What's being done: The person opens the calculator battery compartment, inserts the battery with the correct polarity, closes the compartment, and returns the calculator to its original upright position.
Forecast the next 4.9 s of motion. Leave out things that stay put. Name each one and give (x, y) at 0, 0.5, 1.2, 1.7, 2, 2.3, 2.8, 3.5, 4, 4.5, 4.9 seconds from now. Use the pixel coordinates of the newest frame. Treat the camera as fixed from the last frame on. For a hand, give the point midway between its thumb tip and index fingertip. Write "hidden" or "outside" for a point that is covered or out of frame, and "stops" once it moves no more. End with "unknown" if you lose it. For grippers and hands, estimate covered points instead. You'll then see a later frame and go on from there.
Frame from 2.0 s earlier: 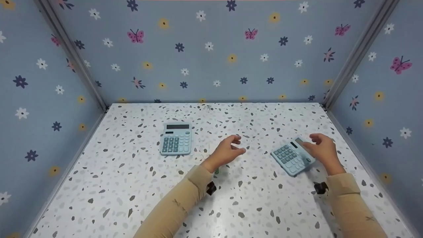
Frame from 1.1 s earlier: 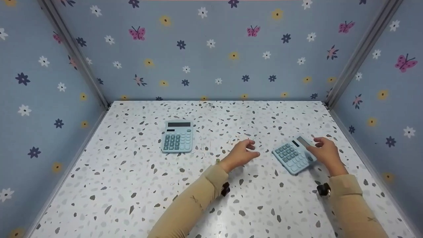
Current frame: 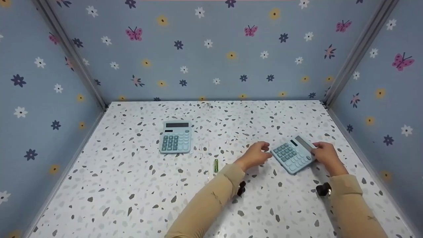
light blue calculator: (293, 155) (294, 154) (293, 154) (291, 152) (289, 149) (287, 148) (283, 147) (275, 147) (267, 148) (260, 149) (256, 150)
left hand: (266, 146) (270, 148) (269, 146) (267, 145) (265, 143) (261, 144) (258, 144) (251, 141) (243, 141) (236, 139) (232, 139)
right hand: (307, 144) (308, 145) (307, 143) (305, 140) (302, 137) (298, 135) (294, 133) (287, 133) (279, 135) (273, 137) (269, 141)

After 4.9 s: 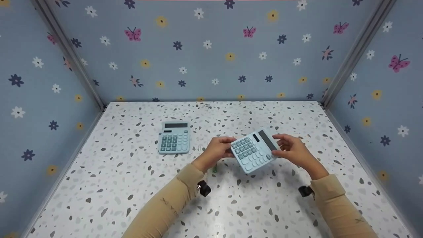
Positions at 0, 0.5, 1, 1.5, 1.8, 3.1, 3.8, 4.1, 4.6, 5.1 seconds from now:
light blue calculator: (254, 150) (249, 150) (250, 152) (250, 152) (252, 150) (250, 145) (250, 143) (248, 147) (247, 148) (244, 148)
right hand: (267, 142) (262, 150) (263, 151) (263, 151) (264, 149) (262, 142) (261, 136) (259, 138) (256, 139) (254, 136)

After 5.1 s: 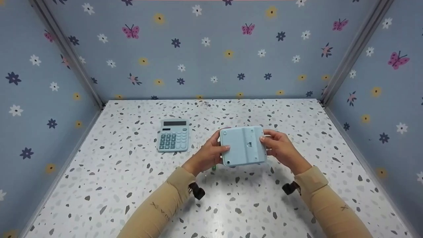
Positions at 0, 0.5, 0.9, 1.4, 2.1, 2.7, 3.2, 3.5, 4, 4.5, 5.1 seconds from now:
light blue calculator: (243, 145) (240, 142) (239, 142) (239, 143) (240, 143) (239, 144) (237, 144) (236, 143) (235, 143) (231, 140) (218, 138)
light blue battery cover: (254, 144) (251, 139) (251, 137) (251, 137) (252, 137) (253, 138) (251, 138) (250, 138) (250, 137) (254, 133) (261, 133)
left hand: (226, 134) (224, 132) (224, 132) (224, 132) (226, 134) (225, 134) (223, 133) (222, 132) (222, 132) (214, 130) (202, 128)
right hand: (252, 133) (252, 129) (248, 131) (245, 133) (245, 133) (246, 134) (243, 136) (243, 136) (244, 134) (248, 129) (254, 130)

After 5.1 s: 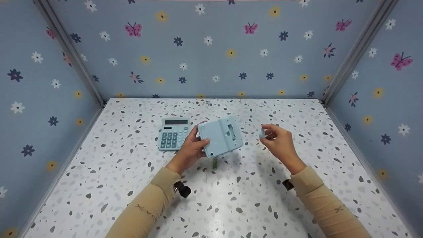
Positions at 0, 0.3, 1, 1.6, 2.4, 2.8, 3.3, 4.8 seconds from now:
light blue calculator: (220, 137) (215, 136) (204, 134) (197, 132) (191, 132) (189, 132) (187, 131) (185, 130)
light blue battery cover: (262, 133) (264, 135) (268, 139) (270, 147) (269, 149) (269, 150) stops
left hand: (203, 127) (198, 126) (188, 125) (181, 125) (175, 124) (173, 124) (170, 123) (167, 122)
right hand: (256, 130) (259, 132) (262, 137) (264, 144) (264, 147) (264, 146) (262, 137) (239, 135)

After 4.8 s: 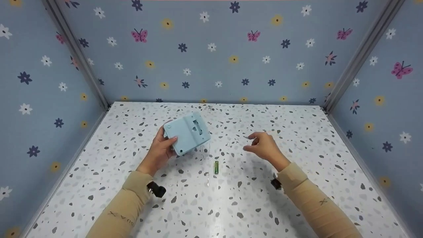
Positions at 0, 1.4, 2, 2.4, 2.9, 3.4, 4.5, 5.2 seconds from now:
green battery: (216, 167) (216, 167) (216, 167) (216, 168) (216, 163) (216, 161) (222, 147) (224, 143)
right hand: (241, 140) (216, 156) (212, 161) (210, 164) (210, 165) (211, 161) (216, 144) (218, 140)

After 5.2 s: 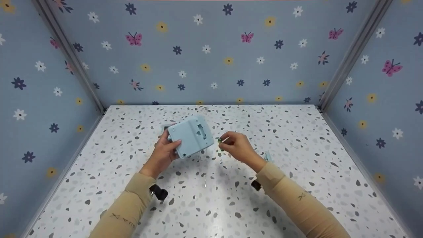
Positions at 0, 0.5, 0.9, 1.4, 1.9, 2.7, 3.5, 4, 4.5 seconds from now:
light blue calculator: (191, 136) (196, 138) (200, 139) (204, 141) (208, 142) stops
left hand: (175, 129) (180, 129) (184, 130) (188, 131) (191, 132) (194, 133) stops
right hand: (214, 141) (217, 137) (217, 134) (217, 133) (216, 132) (217, 133) (218, 132) (220, 128) (219, 128)

